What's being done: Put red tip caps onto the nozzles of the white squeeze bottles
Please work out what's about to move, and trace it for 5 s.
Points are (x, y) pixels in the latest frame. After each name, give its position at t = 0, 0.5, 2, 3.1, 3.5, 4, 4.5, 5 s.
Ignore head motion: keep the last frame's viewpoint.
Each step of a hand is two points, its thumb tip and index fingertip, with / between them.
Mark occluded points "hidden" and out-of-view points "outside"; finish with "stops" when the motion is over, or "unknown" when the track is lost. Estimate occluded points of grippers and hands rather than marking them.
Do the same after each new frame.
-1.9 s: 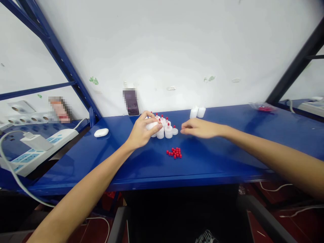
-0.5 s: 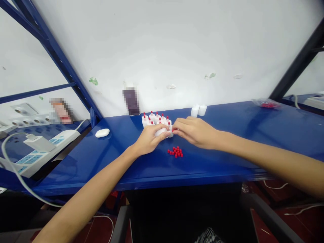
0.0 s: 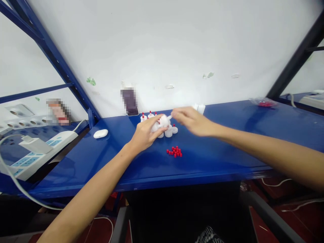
white squeeze bottle: (165, 121) (173, 124) hidden hidden hidden hidden hidden hidden
white squeeze bottle: hidden (164, 141) (162, 135) (170, 119) (171, 123) (174, 125) stops
white squeeze bottle: (195, 108) (195, 108) (195, 108) hidden hidden (193, 112) (191, 117) (188, 121)
red tip cap: hidden hidden (171, 132) (174, 113) (174, 116) (174, 119) stops
left hand: (166, 130)/(164, 118) (170, 141)/(174, 133) (164, 133)/(165, 138) (158, 124)/(163, 119) (160, 127)/(165, 126) (164, 132)/(169, 126) (169, 136)/(173, 123) (172, 134)/(176, 122)
right hand: (172, 113)/(181, 121) (175, 119)/(185, 117) (175, 134)/(170, 132) (172, 111)/(181, 118) (170, 118)/(178, 122) (192, 109)/(190, 105) (189, 116)/(187, 114) (187, 125)/(182, 120)

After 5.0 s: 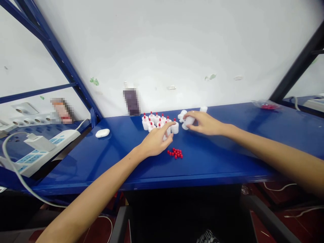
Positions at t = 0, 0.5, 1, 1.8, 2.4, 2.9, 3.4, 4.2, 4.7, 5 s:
white squeeze bottle: (188, 122) (182, 123) (195, 127) (166, 126) (157, 123) (165, 130) (166, 134) (164, 134) (179, 131) (174, 128)
red tip cap: hidden hidden hidden hidden hidden (183, 149) (180, 129) (172, 130) (184, 127) (174, 120)
left hand: (172, 135)/(176, 123) (170, 132)/(172, 124) (171, 134)/(173, 130) (167, 133)/(164, 118) (162, 126)/(159, 116) (167, 135)/(167, 124) (170, 139)/(170, 131) (165, 139)/(165, 133) (161, 132)/(164, 119) (162, 134)/(164, 123)
right hand: (188, 126)/(183, 120) (182, 126)/(176, 121) (195, 131)/(189, 126) (161, 133)/(160, 117) (181, 135)/(173, 128) (187, 151)/(186, 153) (182, 130)/(181, 132) (173, 133)/(179, 138) (184, 127)/(193, 131) (175, 130)/(184, 136)

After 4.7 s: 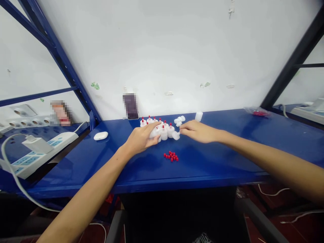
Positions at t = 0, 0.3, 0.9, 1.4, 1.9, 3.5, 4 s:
white squeeze bottle: (155, 133) (154, 135) (159, 139) (161, 141) (162, 141) (170, 137) (169, 137)
white nozzle lid: hidden hidden hidden hidden hidden (149, 184) (155, 130)
red tip cap: (180, 131) (170, 125) (170, 125) (170, 125) hidden hidden hidden
red tip cap: hidden hidden (175, 157) (170, 138) (168, 138) (171, 131) (169, 129)
left hand: (158, 135)/(161, 124) (159, 137)/(161, 127) (164, 142)/(165, 135) (166, 145)/(167, 138) (164, 144)/(166, 139) (158, 169)/(160, 167) (161, 131)/(156, 134)
right hand: (180, 131)/(188, 135) (171, 134)/(180, 140) (180, 159)/(187, 162) (172, 139)/(173, 142) (171, 141)/(173, 144) (173, 137)/(175, 139) (173, 146)/(170, 148)

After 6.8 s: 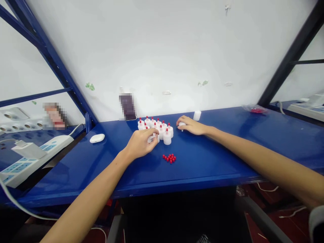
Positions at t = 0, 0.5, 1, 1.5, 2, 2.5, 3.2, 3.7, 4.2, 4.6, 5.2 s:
white nozzle lid: hidden (180, 139) (180, 139) (180, 139) (180, 139) (180, 139) (180, 139) (180, 139) (180, 139) (180, 139) (185, 113)
white nozzle lid: (182, 124) (184, 126) (187, 127) (182, 121) (181, 120) (184, 117) (185, 119) (186, 119) (184, 121) (180, 121) (180, 121)
right hand: (178, 127)/(177, 127) (178, 124)/(178, 127) (188, 131)/(179, 129) (181, 127)/(178, 120) (179, 123)/(175, 118) (183, 120)/(180, 117) (183, 125)/(181, 118) (185, 125)/(181, 119) (181, 127)/(178, 120) (180, 126)/(183, 122) (186, 112)/(185, 112)

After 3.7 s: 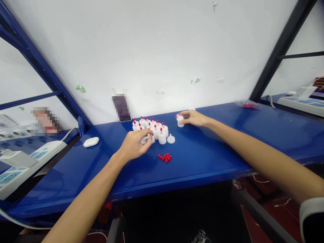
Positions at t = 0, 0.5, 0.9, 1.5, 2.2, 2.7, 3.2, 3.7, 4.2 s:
white nozzle lid: (171, 139) (171, 139) (171, 139) (177, 112) hidden hidden hidden hidden hidden
white nozzle lid: (180, 118) (177, 120) (173, 120) stops
white squeeze bottle: (181, 124) (177, 125) (173, 124) stops
white nozzle lid: (145, 139) (145, 140) (145, 139) (145, 140) (146, 140) (164, 159) (210, 209) (153, 138) (156, 134)
red tip cap: hidden hidden hidden hidden hidden (166, 155) (166, 138) (159, 135) hidden
right hand: (179, 124)/(176, 118) (176, 125)/(172, 119) (175, 125)/(177, 120) (180, 110)/(178, 111) (174, 141)/(173, 141) (172, 155)/(169, 157) (168, 142)/(168, 142) (161, 138)/(159, 138) (161, 138)/(160, 140)

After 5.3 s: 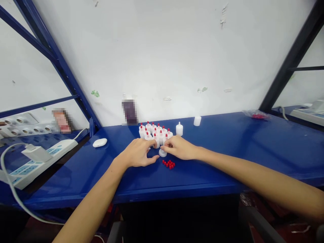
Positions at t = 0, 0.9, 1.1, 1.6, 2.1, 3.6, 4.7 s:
white nozzle lid: (179, 127) (179, 127) (179, 127) (179, 127) hidden (173, 116) (147, 136)
white squeeze bottle: (179, 131) (179, 131) (179, 131) (179, 131) hidden (169, 120) (145, 139)
red tip cap: hidden hidden (164, 143) (163, 138) (161, 133) hidden hidden
left hand: (157, 158)/(156, 150) (160, 150)/(163, 146) (161, 150)/(166, 137) (160, 149)/(167, 130) (151, 140)/(152, 132) (156, 145)/(150, 126) (153, 138)/(150, 123)
right hand: (162, 149)/(172, 153) (174, 161)/(178, 160) (165, 147)/(168, 150) (164, 146)/(162, 149) (164, 136)/(167, 137) (169, 126)/(170, 114) (149, 135)/(145, 137)

